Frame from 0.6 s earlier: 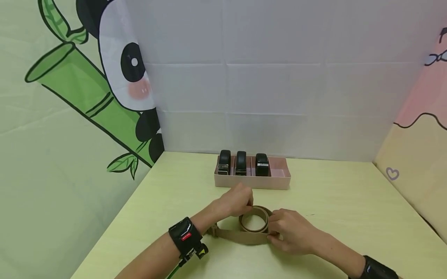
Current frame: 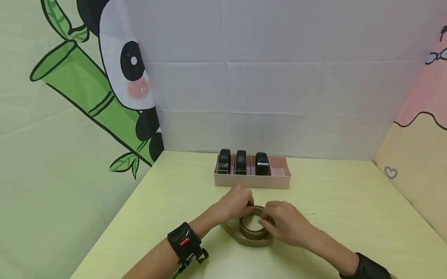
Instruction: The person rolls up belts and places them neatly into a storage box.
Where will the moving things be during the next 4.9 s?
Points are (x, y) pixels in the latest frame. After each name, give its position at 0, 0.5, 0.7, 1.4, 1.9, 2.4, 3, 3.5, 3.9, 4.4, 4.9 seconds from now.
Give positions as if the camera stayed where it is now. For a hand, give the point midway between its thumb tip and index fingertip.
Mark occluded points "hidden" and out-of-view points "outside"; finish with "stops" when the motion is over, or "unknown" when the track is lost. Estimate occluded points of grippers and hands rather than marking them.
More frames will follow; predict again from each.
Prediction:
tan canvas belt: (252, 231) (249, 244) (249, 244) (264, 237) (259, 238) (259, 242) (254, 238) (251, 240) (256, 235) (254, 231) (253, 226)
left hand: (245, 209) (244, 218) (239, 219) (222, 231) (240, 210) (227, 228) (238, 216) (244, 221) (247, 221) (244, 216) (242, 211)
right hand: (254, 224) (245, 218) (248, 219) (260, 216) (259, 224) (259, 224) (254, 225) (251, 224) (259, 207) (265, 212) (264, 216)

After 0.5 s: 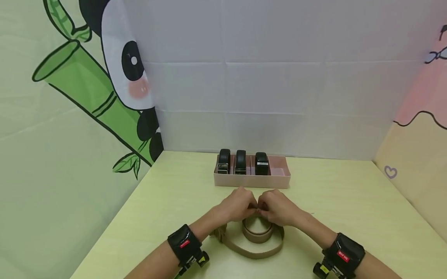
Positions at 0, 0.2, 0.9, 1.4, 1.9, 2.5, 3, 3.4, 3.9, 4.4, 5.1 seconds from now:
tan canvas belt: (256, 236) (257, 236) (270, 228) (265, 230) (266, 233) (261, 230) (258, 232) (262, 227) (260, 224) (259, 219) (275, 200)
left hand: (250, 211) (246, 213) (230, 224) (246, 204) (235, 221) (244, 210) (250, 215) (252, 214) (249, 210) (247, 205) (261, 186)
right hand: (251, 211) (254, 212) (265, 209) (264, 216) (264, 216) (260, 218) (257, 217) (264, 201) (269, 205) (268, 209) (276, 195)

